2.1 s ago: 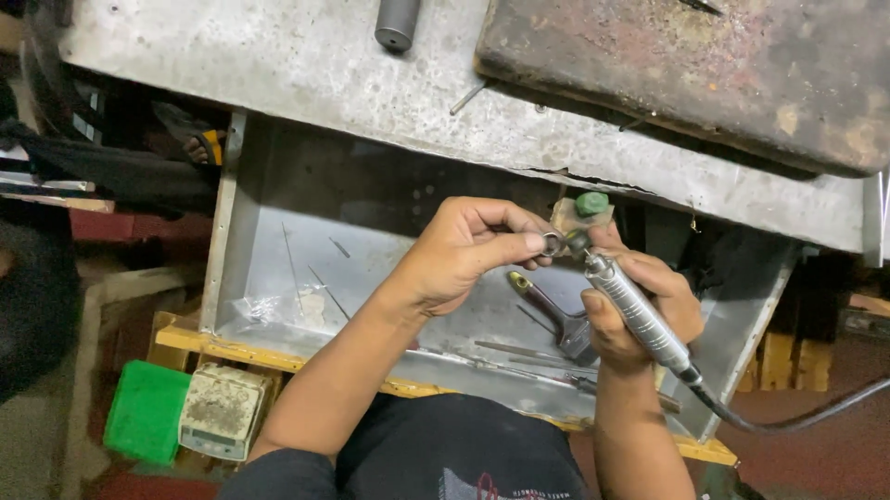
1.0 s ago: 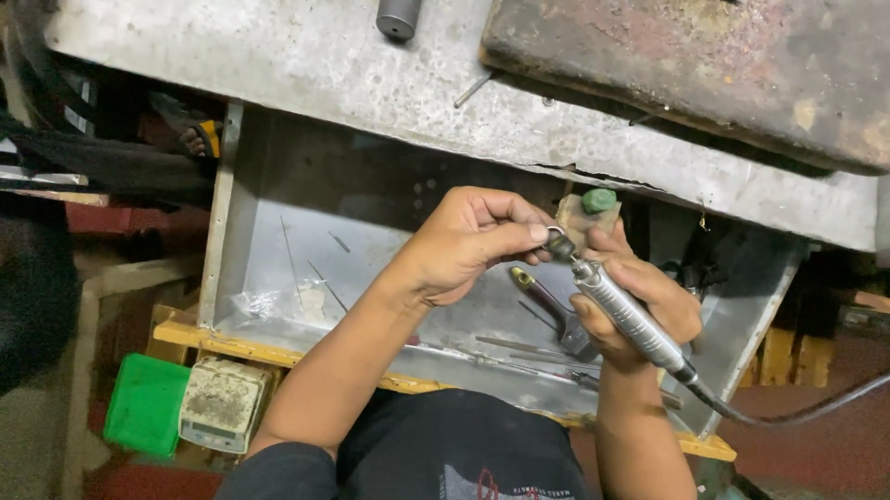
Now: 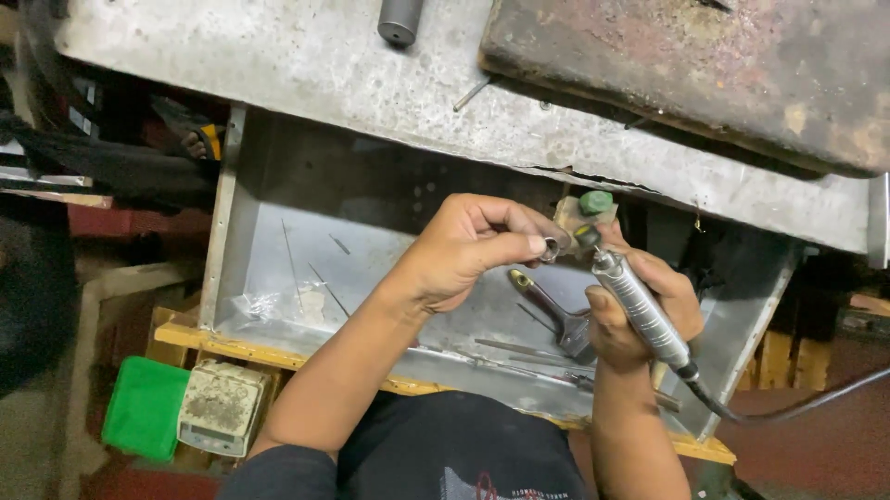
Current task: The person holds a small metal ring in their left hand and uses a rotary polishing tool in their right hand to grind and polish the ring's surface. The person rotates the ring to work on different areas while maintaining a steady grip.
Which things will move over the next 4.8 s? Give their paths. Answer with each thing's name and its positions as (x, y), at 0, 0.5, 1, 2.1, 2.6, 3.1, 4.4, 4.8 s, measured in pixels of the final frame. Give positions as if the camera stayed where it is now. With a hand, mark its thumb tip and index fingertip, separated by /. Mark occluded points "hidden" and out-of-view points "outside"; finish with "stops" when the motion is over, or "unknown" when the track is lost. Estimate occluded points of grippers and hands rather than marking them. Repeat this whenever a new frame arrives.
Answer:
silver rotary polishing handpiece: (640, 308) (639, 308) (622, 312) (623, 316) (622, 312) (628, 307) (635, 308) (625, 309)
right hand: (585, 287)/(632, 261) (582, 285)/(627, 260) (563, 288)/(603, 267) (563, 300)/(602, 271) (562, 297)/(601, 271) (571, 286)/(612, 261) (580, 287)/(621, 261) (566, 289)/(610, 267)

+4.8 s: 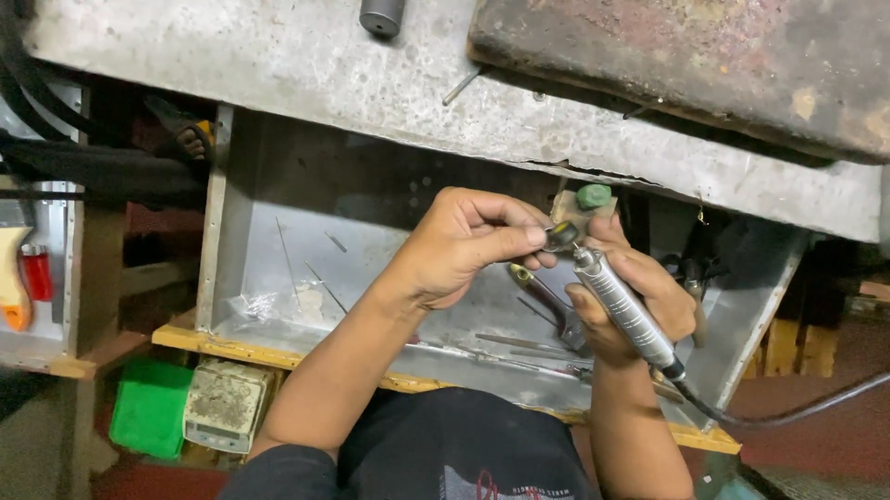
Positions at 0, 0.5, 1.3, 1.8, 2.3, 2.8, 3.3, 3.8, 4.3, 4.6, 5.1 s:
silver rotary polishing handpiece: (624, 306) (624, 312) (629, 308) (626, 312) (646, 304) (640, 304) (622, 306) (627, 303) stops
right hand: (564, 286)/(609, 262) (562, 299)/(602, 268) (573, 296)/(614, 267) (565, 300)/(605, 273) (597, 287)/(640, 256) (590, 284)/(633, 256) (563, 283)/(604, 260) (569, 284)/(612, 256) (566, 289)/(606, 265) (567, 290)/(606, 265) (571, 283)/(615, 259)

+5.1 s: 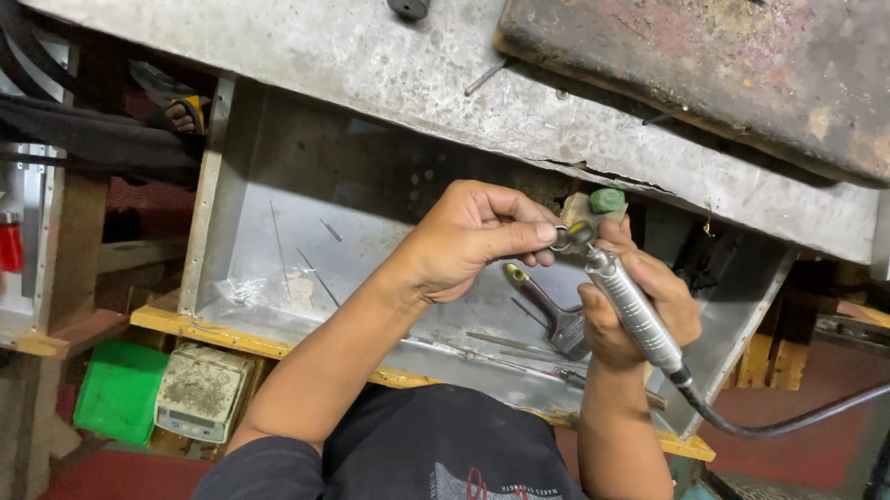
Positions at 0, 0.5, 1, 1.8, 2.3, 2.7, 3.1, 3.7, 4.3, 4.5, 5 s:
silver rotary polishing handpiece: (634, 308) (635, 311) (636, 312) (631, 314) (621, 318) (646, 312) (653, 314) (627, 316) (636, 319) (630, 317) (640, 319)
right hand: (575, 285)/(621, 263) (577, 293)/(619, 269) (581, 295)/(623, 270) (580, 290)/(620, 270) (572, 295)/(610, 276) (600, 283)/(639, 264) (591, 283)/(639, 258) (565, 295)/(603, 260) (572, 296)/(607, 265) (570, 294)/(605, 261) (580, 292)/(623, 259)

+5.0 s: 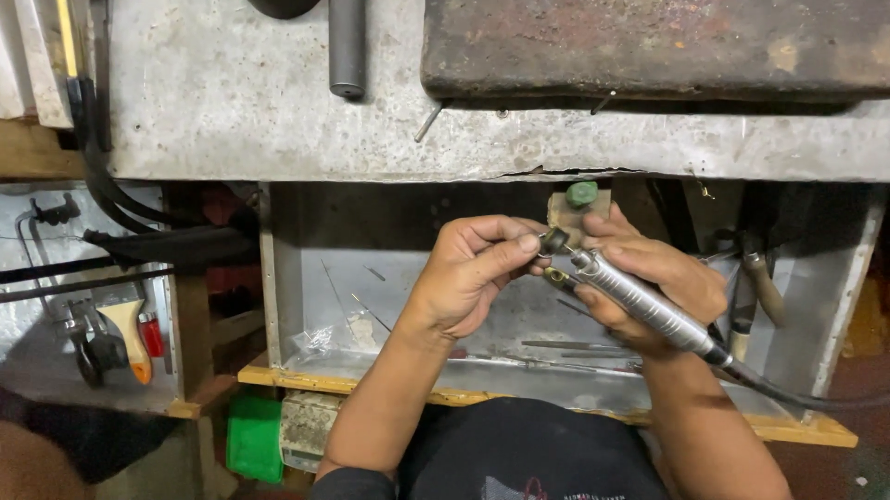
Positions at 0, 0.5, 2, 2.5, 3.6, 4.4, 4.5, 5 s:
silver rotary polishing handpiece: (642, 303) (650, 309) (648, 318) (648, 320) (650, 313) (651, 308) (648, 313) (660, 303)
left hand: (535, 244)/(546, 240) (533, 245)/(540, 243) (537, 269)/(546, 256) (537, 270)/(546, 255) (541, 260)/(549, 255) (541, 259)/(549, 254) (543, 259)/(549, 254) (532, 250)/(548, 260)
right hand: (578, 287)/(608, 247) (586, 300)/(609, 260) (584, 308)/(607, 268) (581, 309)/(602, 267) (592, 308)/(609, 268) (592, 304)/(614, 258) (588, 306)/(608, 268) (600, 297)/(627, 249)

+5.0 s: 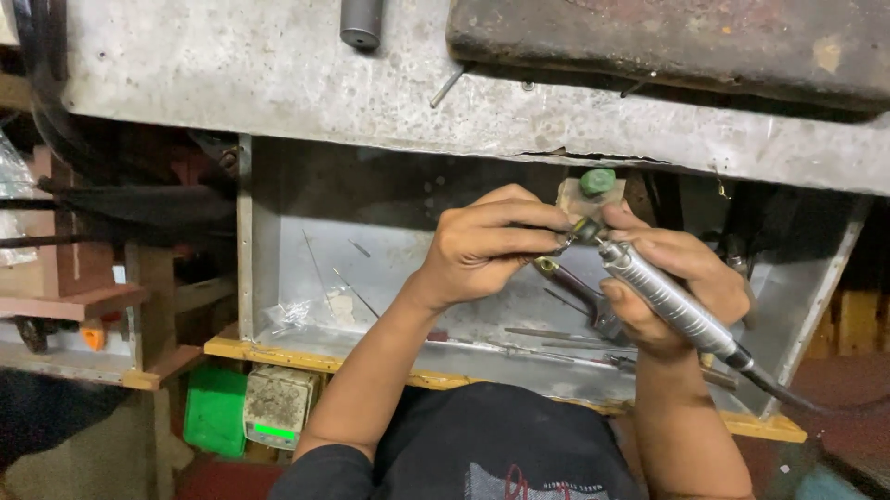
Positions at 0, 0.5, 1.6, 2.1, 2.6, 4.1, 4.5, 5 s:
silver rotary polishing handpiece: (667, 299) (655, 312) (671, 296) (648, 297) (648, 302) (667, 297) (655, 309) (676, 294)
left hand: (542, 235)/(559, 246) (546, 235)/(562, 242) (557, 259)/(561, 237) (560, 253)/(557, 246) (559, 243)/(556, 247) (550, 225)/(556, 254) (553, 225)/(561, 253) (560, 258)/(561, 243)
right hand: (606, 288)/(639, 241) (588, 298)/(614, 262) (612, 278)/(644, 238) (585, 281)/(626, 250) (583, 297)/(614, 261) (598, 295)/(626, 247) (604, 319)/(609, 266) (617, 282)/(647, 240)

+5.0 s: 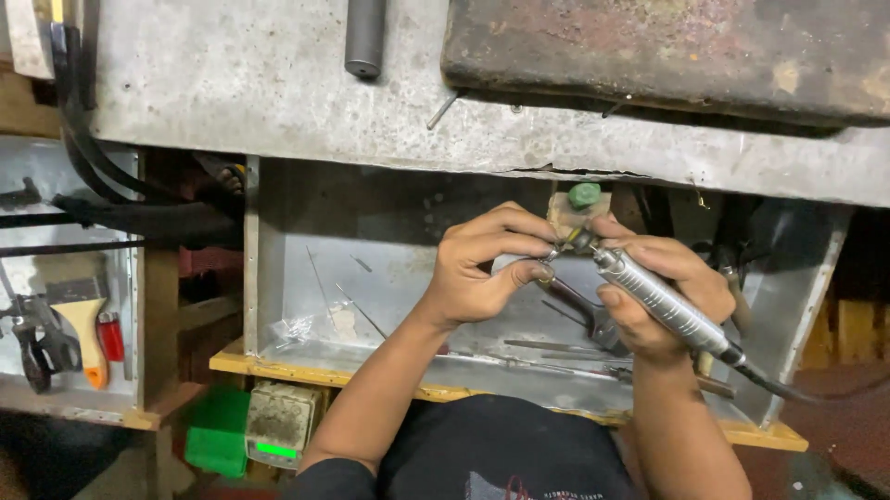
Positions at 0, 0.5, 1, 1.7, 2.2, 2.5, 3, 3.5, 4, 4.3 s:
small silver ring: (552, 253) (551, 253) (548, 254) (547, 252) (546, 252) (525, 245) (538, 253) stops
silver rotary polishing handpiece: (661, 301) (648, 307) (647, 305) (642, 306) (645, 302) (648, 301) (650, 302) (644, 302) stops
left hand: (550, 269)/(550, 255) (529, 246)/(548, 259) (529, 246)/(546, 258) (538, 246)/(543, 257) (556, 263)/(544, 256) (530, 257)/(517, 223) (546, 263)/(534, 248) (550, 258)/(542, 261) stops
right hand: (604, 291)/(632, 251) (586, 299)/(609, 258) (581, 291)/(607, 254) (579, 299)/(606, 256) (582, 293)/(615, 261) (585, 290)/(621, 258) (586, 288)/(621, 257) (580, 290)/(615, 260) (578, 295)/(610, 262) (579, 298)/(610, 263)

